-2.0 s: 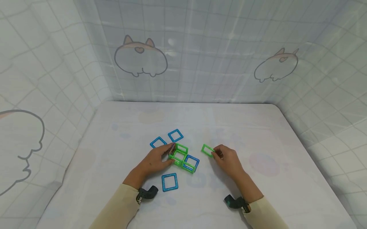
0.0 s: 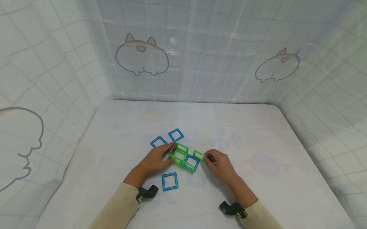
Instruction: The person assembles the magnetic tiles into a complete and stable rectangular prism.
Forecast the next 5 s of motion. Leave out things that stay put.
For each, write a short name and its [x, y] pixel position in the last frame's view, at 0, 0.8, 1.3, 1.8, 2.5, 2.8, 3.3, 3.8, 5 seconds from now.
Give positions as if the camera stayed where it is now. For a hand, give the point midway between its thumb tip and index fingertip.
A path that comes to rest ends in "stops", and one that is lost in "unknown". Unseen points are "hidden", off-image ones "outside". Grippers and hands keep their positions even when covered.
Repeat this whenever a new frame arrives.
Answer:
green and blue magnetic tile assembly: [184, 158] [184, 157] [184, 158] [185, 158] [187, 155] [188, 154] [187, 153] [187, 153] [190, 151]
green square magnetic tile: [200, 156] [195, 154] [195, 154] [195, 154] [197, 157] [197, 159] [193, 161] [191, 161] [191, 159]
right hand: [199, 159] [194, 157] [194, 157] [194, 159] [199, 166] [197, 169] [191, 172] [194, 163] [194, 157]

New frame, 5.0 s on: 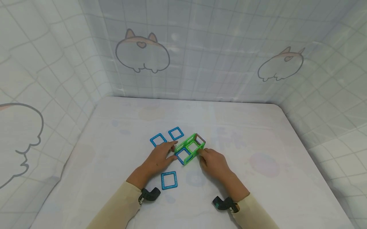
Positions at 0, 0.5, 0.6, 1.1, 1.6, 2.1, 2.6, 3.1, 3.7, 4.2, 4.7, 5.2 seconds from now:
green and blue magnetic tile assembly: [190, 149] [192, 151] [192, 151] [194, 153] [195, 155] stops
blue square magnetic tile: [169, 180] [169, 180] [169, 180] [169, 180] [169, 180] [170, 180] [172, 183] [173, 178] [173, 170] [172, 166] [173, 161] [176, 155]
left hand: [173, 150] [172, 153] [172, 153] [172, 153] [169, 158] [167, 184] [168, 185] [171, 180] [171, 172] [170, 169] [169, 164] [172, 157]
right hand: [194, 156] [194, 159] [194, 160] [195, 164] [195, 166] [196, 167] [205, 162] [205, 156] stops

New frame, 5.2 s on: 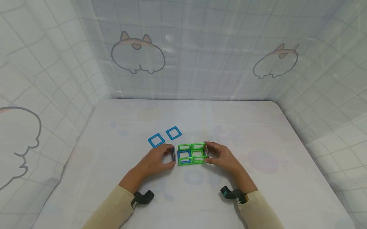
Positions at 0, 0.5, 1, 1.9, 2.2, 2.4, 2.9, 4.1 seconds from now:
blue square magnetic tile: [156, 141] [156, 141] [156, 141] [156, 141] [156, 141] [156, 140] [157, 141] [165, 143]
left hand: [170, 156] [170, 155] [172, 155] [156, 144] [152, 140] [151, 140] [149, 141] [160, 143]

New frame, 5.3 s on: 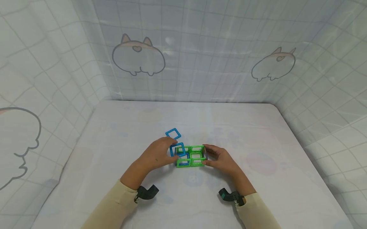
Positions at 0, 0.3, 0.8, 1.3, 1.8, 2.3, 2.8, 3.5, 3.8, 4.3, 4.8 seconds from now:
left hand: [173, 151] [175, 152] [178, 154] [179, 155] [179, 155] [178, 152] [174, 147] [168, 142] [165, 142] [163, 140] [163, 138]

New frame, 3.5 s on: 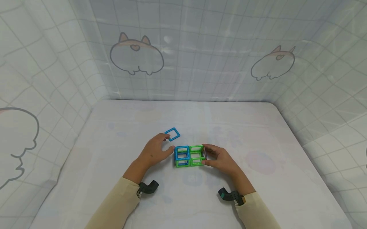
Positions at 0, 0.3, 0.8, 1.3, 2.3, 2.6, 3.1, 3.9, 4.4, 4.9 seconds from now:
left hand: [166, 142] [164, 141] [162, 140] [162, 138] [163, 136] [163, 136] [165, 135] stops

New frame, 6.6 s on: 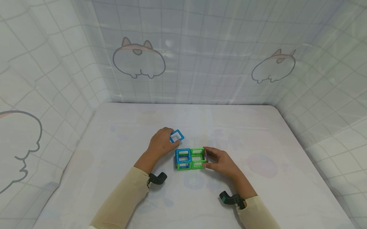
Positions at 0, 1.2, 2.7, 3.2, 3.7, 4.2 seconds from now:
blue square magnetic tile: [177, 137] [181, 137] [191, 147] [196, 151] [198, 154] [199, 154]
left hand: [171, 137] [176, 137] [187, 148] [191, 152] [194, 155] [195, 155]

